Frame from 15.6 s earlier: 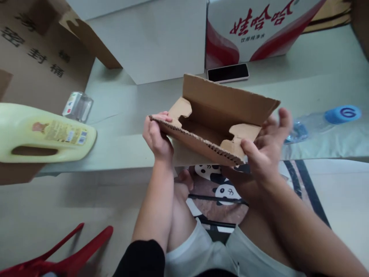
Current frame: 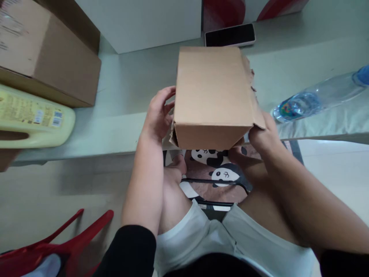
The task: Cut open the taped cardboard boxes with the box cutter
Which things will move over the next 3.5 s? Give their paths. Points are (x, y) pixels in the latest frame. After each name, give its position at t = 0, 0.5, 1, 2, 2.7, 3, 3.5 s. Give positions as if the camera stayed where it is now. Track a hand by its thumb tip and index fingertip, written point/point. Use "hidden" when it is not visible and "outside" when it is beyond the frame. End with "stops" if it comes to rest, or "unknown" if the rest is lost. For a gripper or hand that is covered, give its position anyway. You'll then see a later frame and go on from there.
small brown cardboard box with torn flaps: (214, 96) (217, 100) (214, 88) (228, 76) stops

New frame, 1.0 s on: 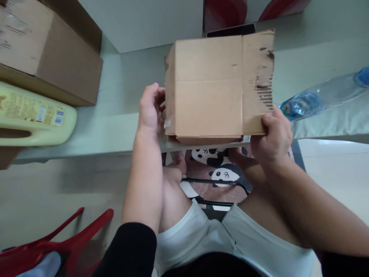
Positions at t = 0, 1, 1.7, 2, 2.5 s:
small brown cardboard box with torn flaps: (214, 88) (229, 76) stops
right hand: (263, 116)/(254, 114) (278, 108)/(276, 105) (279, 108)/(270, 110) (251, 120)/(250, 112) (251, 110)/(256, 105)

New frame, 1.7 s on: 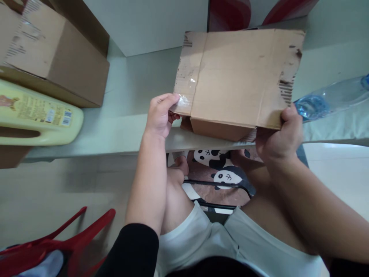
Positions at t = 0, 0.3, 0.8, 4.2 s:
left hand: (180, 93)/(174, 105) (166, 83)/(172, 95) (156, 81)/(182, 84) (137, 87)/(145, 89)
right hand: (285, 110)/(275, 112) (256, 123)/(255, 115) (256, 112)/(261, 108) unknown

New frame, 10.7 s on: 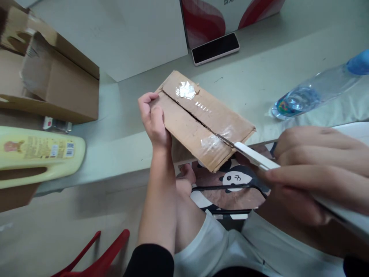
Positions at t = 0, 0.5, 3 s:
white box cutter: (293, 137) (290, 181) hidden

